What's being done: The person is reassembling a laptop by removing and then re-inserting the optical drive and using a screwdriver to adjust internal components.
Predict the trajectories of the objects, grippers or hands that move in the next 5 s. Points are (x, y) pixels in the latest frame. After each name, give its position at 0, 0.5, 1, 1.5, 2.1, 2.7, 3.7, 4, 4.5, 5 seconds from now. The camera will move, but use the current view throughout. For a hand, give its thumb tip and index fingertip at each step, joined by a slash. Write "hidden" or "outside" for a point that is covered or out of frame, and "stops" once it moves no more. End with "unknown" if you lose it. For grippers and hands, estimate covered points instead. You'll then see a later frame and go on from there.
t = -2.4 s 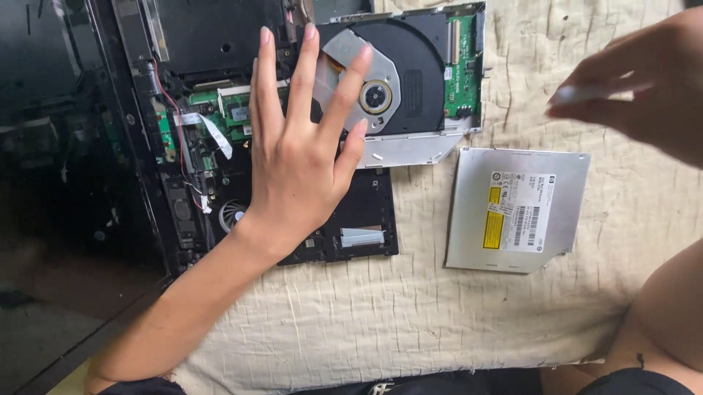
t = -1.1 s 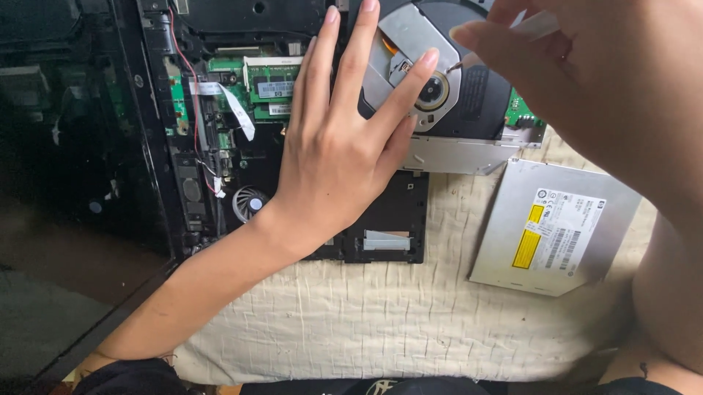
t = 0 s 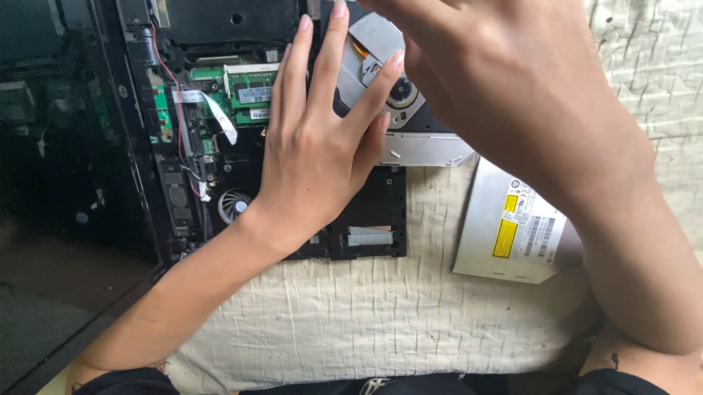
right hand: (428, 27)/outside (439, 43)/outside (453, 65)/outside (450, 52)/(414, 5) (449, 39)/(410, 6) (418, 44)/(427, 29) (426, 44)/(418, 12) (446, 49)/(411, 8) (455, 53)/(412, 1) (455, 52)/outside

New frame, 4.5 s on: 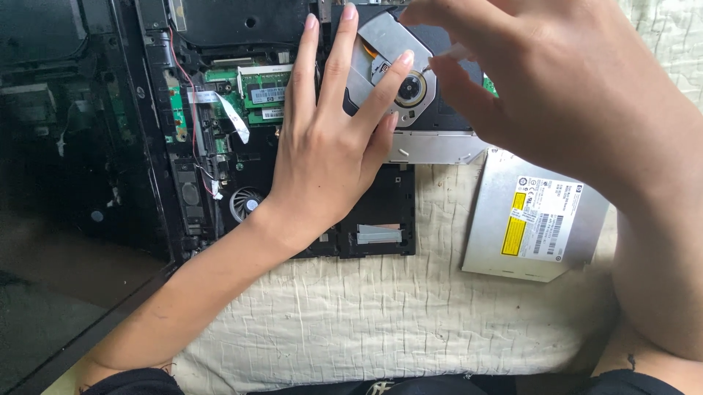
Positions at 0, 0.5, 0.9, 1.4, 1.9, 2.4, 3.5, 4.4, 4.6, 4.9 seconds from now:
white precision screwdriver: (456, 54) (460, 51) (458, 52) (455, 53) (453, 54) (483, 37) (434, 49) (438, 44) (438, 45) (426, 57)
right hand: (458, 57)/(417, 8) (458, 56)/(422, 3) (444, 39)/(435, 43) (448, 45)/(418, 26) (458, 53)/(412, 2) (468, 39)/(467, 3) (438, 60)/(447, 44) (454, 42)/(442, 20) (454, 46)/(451, 27) (440, 48)/(443, 33)

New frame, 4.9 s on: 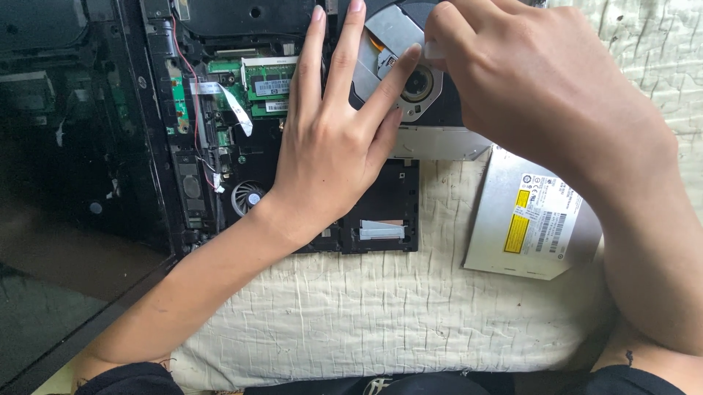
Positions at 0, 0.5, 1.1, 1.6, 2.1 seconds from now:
white precision screwdriver: (434, 50) (433, 51) (493, 11) (461, 35) (459, 36)
right hand: (448, 42)/(452, 26) (434, 47)/(447, 28) (473, 25)/(481, 17) (432, 53)/(450, 32) (431, 56)/(449, 34)

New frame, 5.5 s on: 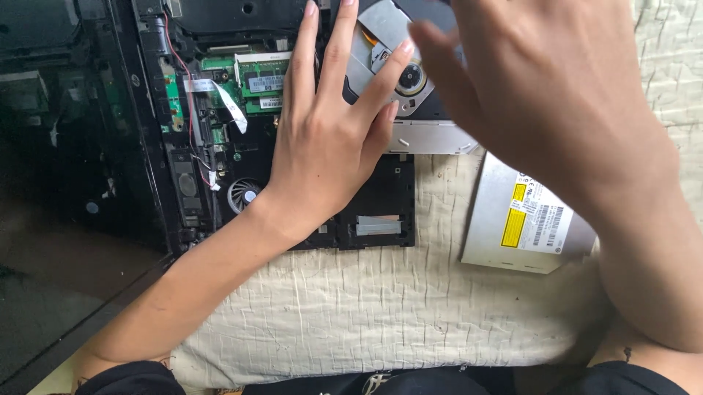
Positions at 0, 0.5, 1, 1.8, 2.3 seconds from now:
white precision screwdriver: hidden hidden (450, 38) (457, 24) (462, 14)
right hand: (433, 14)/outside (453, 27)/outside (456, 37)/(438, 12) (438, 9)/outside (443, 18)/(474, 17)

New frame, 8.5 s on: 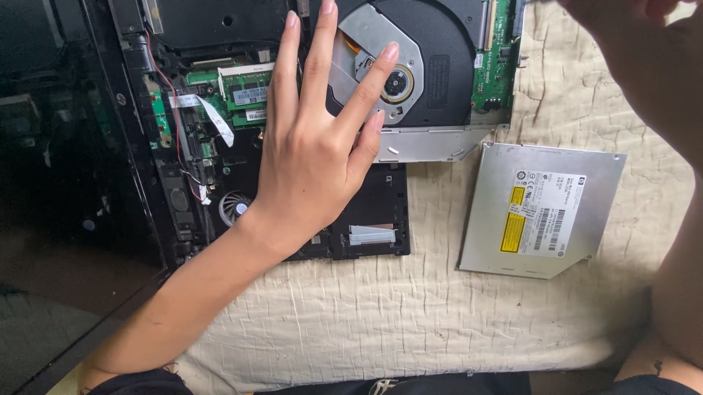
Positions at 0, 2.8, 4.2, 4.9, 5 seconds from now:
white precision screwdriver: hidden hidden (582, 27) (565, 32) (568, 28)
opened optical drive: (414, 76) (414, 76) (413, 67) (401, 67) (399, 69)
left hand: (377, 110)/(398, 50) (382, 115)/(407, 53) (429, 134)/(444, 54) (457, 172)/(464, 77) (456, 170)/(461, 76)

